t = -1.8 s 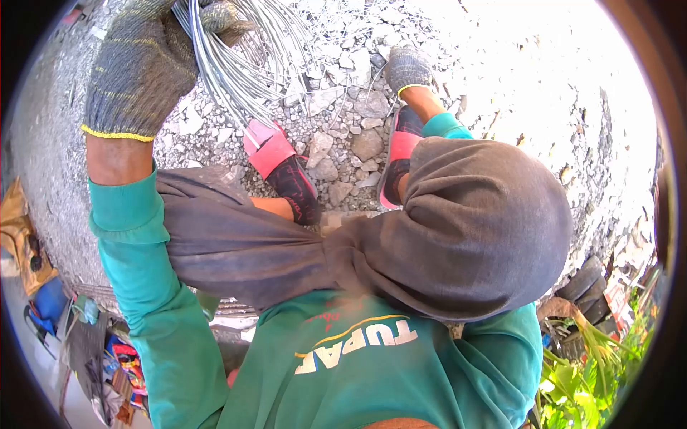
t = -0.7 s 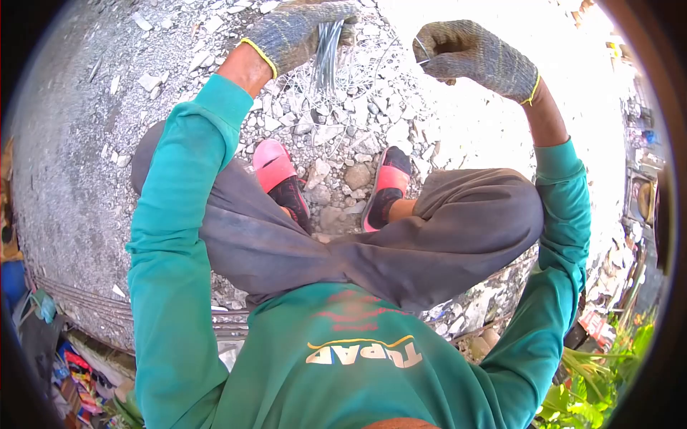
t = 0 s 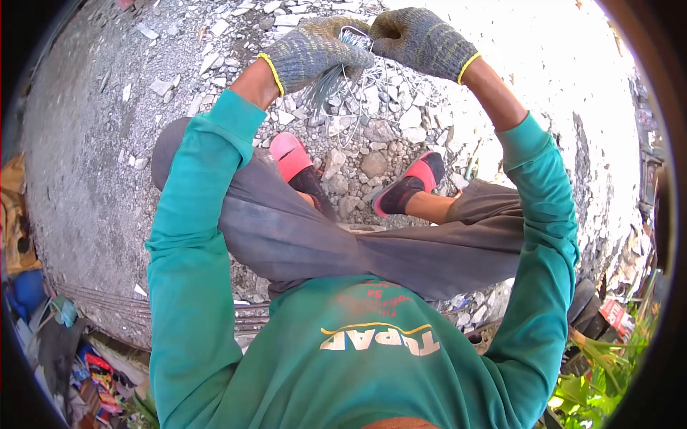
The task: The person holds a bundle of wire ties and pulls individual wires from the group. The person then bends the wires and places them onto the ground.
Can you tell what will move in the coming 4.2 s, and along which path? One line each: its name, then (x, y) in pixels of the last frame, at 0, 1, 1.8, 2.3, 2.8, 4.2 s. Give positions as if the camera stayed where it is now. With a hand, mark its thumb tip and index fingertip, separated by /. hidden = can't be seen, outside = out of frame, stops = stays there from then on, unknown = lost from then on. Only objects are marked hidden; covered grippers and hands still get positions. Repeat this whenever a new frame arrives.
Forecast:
bundle of bent silver wire ties: (341, 62) (311, 52) (286, 55) (302, 60) (317, 65) (295, 61)
left hand: (372, 57)/(375, 41) (320, 4)/(331, 13) (294, 0)/outside unknown
right hand: (376, 41)/(378, 33) (334, 22)/(334, 16) (342, 104)/(332, 78) unknown

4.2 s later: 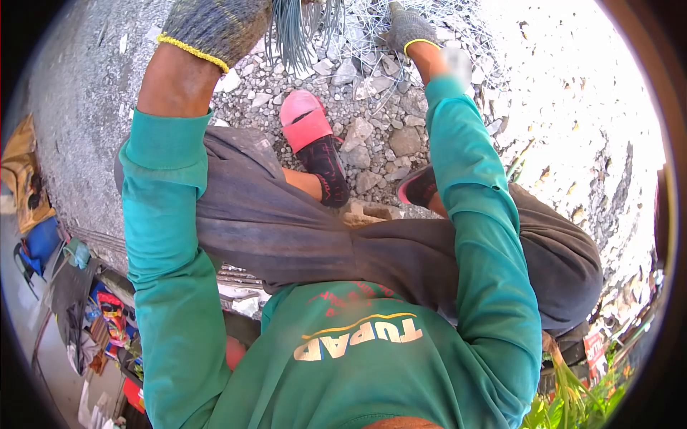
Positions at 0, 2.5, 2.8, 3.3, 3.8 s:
bundle of bent silver wire ties: (295, 27) (287, 18) (310, 5) (351, 14) (371, 2)
few loose silver wire ties: hidden (449, 2) outside outside outside
right hand: (388, 27)/(398, 12) (462, 5)/outside (475, 16)/(469, 9) outside outside

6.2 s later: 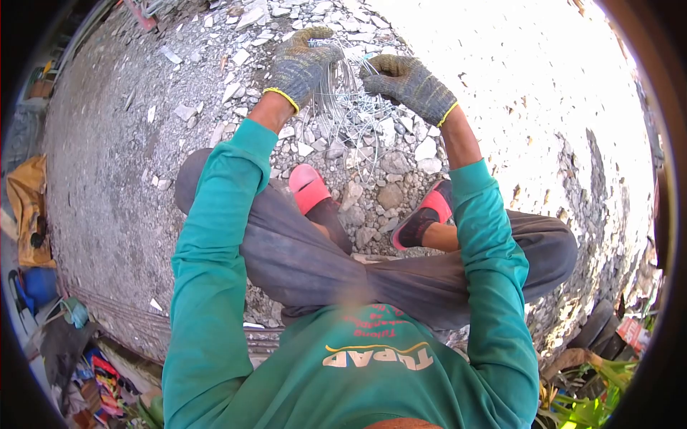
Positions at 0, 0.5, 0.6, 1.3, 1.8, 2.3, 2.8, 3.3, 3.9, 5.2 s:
bundle of bent silver wire ties: (327, 73) (294, 59) (291, 61) (339, 93) (338, 91) (337, 87) (345, 90) (330, 97) (344, 95) (339, 114)
left hand: (337, 54)/(333, 38) (293, 30)/(274, 23) (289, 31)/(271, 24) (341, 55)/(348, 47) (346, 68)/(347, 44) (338, 62)/(341, 42) (362, 77)/(358, 49) (344, 86)/(338, 55) (359, 90)/(349, 53) (356, 88)/(364, 74)
right hand: (365, 84)/(361, 75) (396, 50)/(390, 47) (409, 45)/(403, 41) (361, 62)/(367, 50) (358, 70)/(368, 54) (351, 79)/(356, 60) (358, 82)/(357, 58) (342, 105)/(349, 87) (364, 66)/(365, 57) (364, 75)/(363, 58)

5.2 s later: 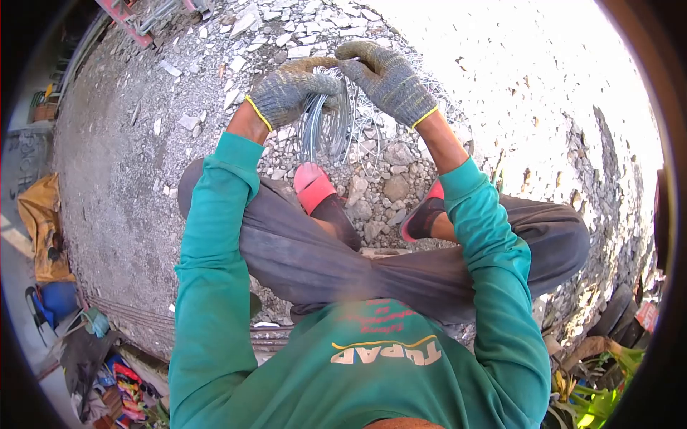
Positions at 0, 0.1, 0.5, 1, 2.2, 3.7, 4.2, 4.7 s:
bundle of bent silver wire ties: (325, 109) (327, 103) (328, 98) (336, 84) (323, 93) (331, 99) (316, 93) (316, 91)
left hand: (337, 82)/(347, 67) (331, 73)/(340, 56) (331, 73)/(345, 51) (346, 87)/(330, 44) (333, 77)/(332, 47) (326, 53)/(349, 60) (302, 47)/(314, 51) (309, 46)/(317, 50)
right hand: (343, 69)/(342, 52) (340, 75)/(345, 43) (329, 110)/(322, 85) (340, 81)/(344, 64) (330, 96)/(327, 73) (336, 82)/(328, 66) (338, 64)/(331, 58) (339, 63)/(339, 56)

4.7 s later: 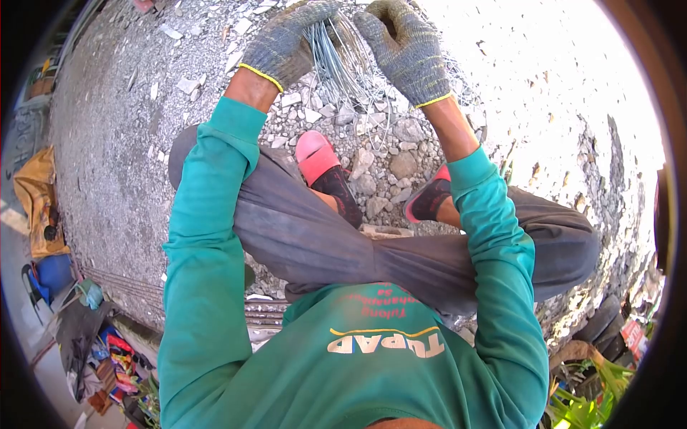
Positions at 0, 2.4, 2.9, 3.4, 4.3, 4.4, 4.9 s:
bundle of bent silver wire ties: (333, 54) hidden (343, 78) (347, 68) (297, 70) stops

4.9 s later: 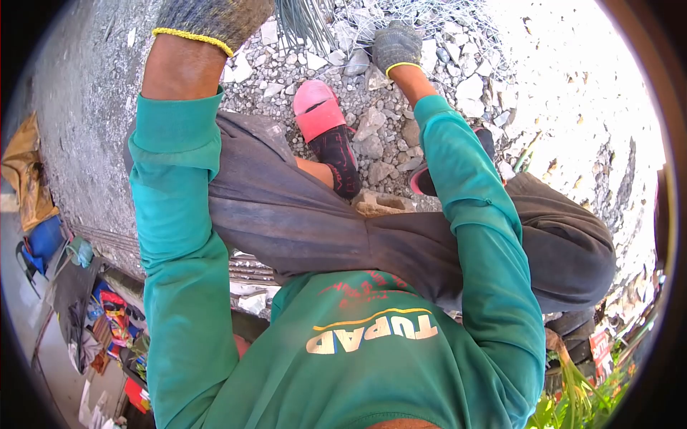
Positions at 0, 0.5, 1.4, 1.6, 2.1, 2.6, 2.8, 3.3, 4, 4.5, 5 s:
bundle of bent silver wire ties: (305, 19) (295, 11) outside outside outside outside outside outside (362, 20) (378, 13) (379, 6)
right hand: (382, 43)/(382, 37) outside outside outside outside outside outside outside (434, 0)/outside outside outside

